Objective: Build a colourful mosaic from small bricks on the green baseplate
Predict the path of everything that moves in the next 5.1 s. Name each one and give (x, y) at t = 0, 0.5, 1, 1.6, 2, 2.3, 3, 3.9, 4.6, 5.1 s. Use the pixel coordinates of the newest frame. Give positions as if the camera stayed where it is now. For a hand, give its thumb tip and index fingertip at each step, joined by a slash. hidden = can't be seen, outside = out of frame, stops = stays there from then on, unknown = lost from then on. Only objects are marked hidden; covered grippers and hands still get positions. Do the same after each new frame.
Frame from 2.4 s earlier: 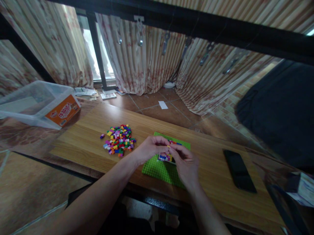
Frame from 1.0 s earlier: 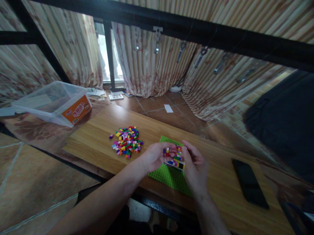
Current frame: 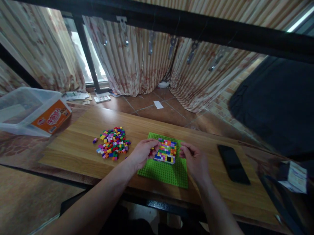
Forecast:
left hand: (160, 142)/(159, 147) (161, 142)/(160, 146) (160, 142)/(160, 147) (159, 143)/(159, 148) (159, 143)/(160, 147) (159, 143)/(160, 147) (158, 145)/(161, 144) (166, 144)/(163, 151) (168, 144)/(162, 152) (169, 145)/(164, 153)
right hand: (182, 145)/(179, 144) (180, 147)/(177, 148) (174, 152)/(171, 152) (172, 153)/(170, 153) (171, 153)/(172, 151) (171, 153)/(172, 151) (172, 149)/(171, 149) (171, 150)/(169, 150) (165, 150)/(163, 146) (164, 151)/(161, 147)

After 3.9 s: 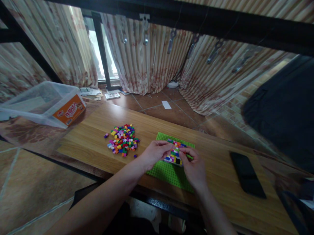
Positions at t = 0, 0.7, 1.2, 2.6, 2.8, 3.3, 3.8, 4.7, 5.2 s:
left hand: (177, 146)/(174, 152) (180, 145)/(173, 153) (181, 146)/(174, 155) (175, 145)/(170, 152) (175, 145)/(171, 152) (176, 146)/(171, 152) (175, 146)/(171, 152) (169, 145)/(173, 145) (173, 154)/(176, 150)
right hand: (180, 152)/(178, 151) (176, 152)/(174, 147) (175, 152)/(171, 148) (185, 153)/(184, 153) (184, 155)/(184, 154) (183, 157)/(183, 156) (181, 156)/(183, 156) (187, 150)/(187, 152) (176, 153)/(174, 151)

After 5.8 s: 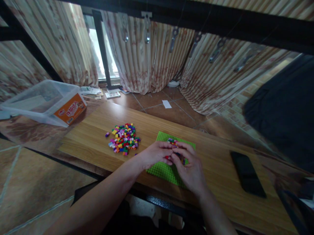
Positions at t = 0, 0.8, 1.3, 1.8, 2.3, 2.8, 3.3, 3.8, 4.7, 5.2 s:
small yellow brick: hidden hidden hidden hidden hidden hidden (175, 155) (188, 156) (186, 157) (186, 158)
left hand: (181, 154)/(180, 153) (172, 159)/(179, 154) (172, 159)/(178, 155) (171, 159)/(178, 154) (169, 159)/(177, 155) (173, 159)/(179, 154) (180, 155)/(180, 152) (171, 145)/(171, 145) (173, 147)/(171, 146) (171, 143)/(171, 145)
right hand: (173, 155)/(171, 151) (171, 156)/(167, 154) (171, 156)/(168, 157) (170, 156)/(168, 156) (172, 157)/(167, 155) (172, 157)/(169, 157) (177, 155)/(174, 155) (190, 157)/(189, 157) (184, 156)/(187, 158) (185, 156)/(187, 158)

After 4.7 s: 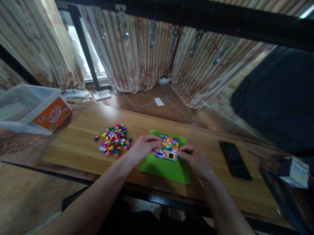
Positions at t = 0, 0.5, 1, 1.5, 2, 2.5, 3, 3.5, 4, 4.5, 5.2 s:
small red brick: hidden hidden hidden hidden hidden (166, 148) (177, 145) (178, 153) (177, 153) (177, 153) hidden
left hand: (164, 143)/(162, 143) (162, 140)/(162, 142) (157, 149)/(164, 141) (164, 152)/(170, 143) (166, 151)/(171, 142) (168, 148)/(165, 153) (163, 142)/(161, 148) stops
right hand: (175, 152)/(179, 153) (176, 152)/(179, 153) (173, 146)/(173, 147) (163, 151)/(161, 149) (164, 151)/(162, 149) (167, 150)/(165, 147) (178, 148)/(178, 148) (178, 154)/(179, 154) (176, 155)/(178, 154) (174, 154)/(177, 155) (172, 149)/(176, 151)

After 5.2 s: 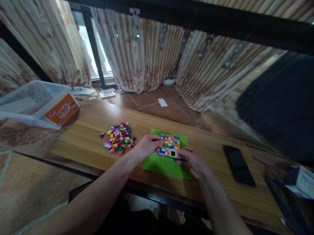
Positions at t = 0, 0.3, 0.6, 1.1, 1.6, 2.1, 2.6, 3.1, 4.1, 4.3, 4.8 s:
small purple brick: hidden hidden hidden hidden hidden hidden hidden hidden (170, 146) (171, 147) (178, 147)
left hand: (166, 143)/(165, 146) (166, 143)/(164, 146) (165, 143)/(164, 145) (165, 143)/(165, 145) (164, 143)/(165, 145) (164, 143)/(164, 146) (165, 141)/(163, 146) (166, 146)/(170, 143) (171, 146)/(172, 142) (172, 146)/(172, 143) (165, 138)/(165, 138)
right hand: (175, 150)/(179, 152) (175, 149)/(179, 153) (178, 150)/(179, 153) (176, 150)/(178, 153) (177, 149)/(179, 152) (177, 149)/(179, 153) (178, 149)/(179, 153) (182, 144)/(180, 147) (172, 148)/(169, 146) (172, 150)/(170, 146) (178, 147)/(177, 146)

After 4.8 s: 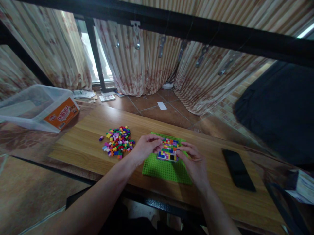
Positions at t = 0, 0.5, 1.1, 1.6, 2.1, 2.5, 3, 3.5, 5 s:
left hand: (165, 142)/(164, 142) (164, 145)/(164, 145) (163, 146)/(164, 146) (162, 146)/(163, 146) (161, 148)/(164, 148) (162, 146)/(165, 146) (141, 141)/(146, 141) (128, 151)/(133, 150) (168, 151)/(170, 153)
right hand: (177, 151)/(177, 151) (175, 155)/(175, 154) (175, 154)/(179, 151) (176, 155)/(179, 150) (176, 156)/(176, 154) (175, 150)/(176, 149) (176, 150)/(176, 150) (180, 148)/(180, 148) (184, 146)/(182, 145)

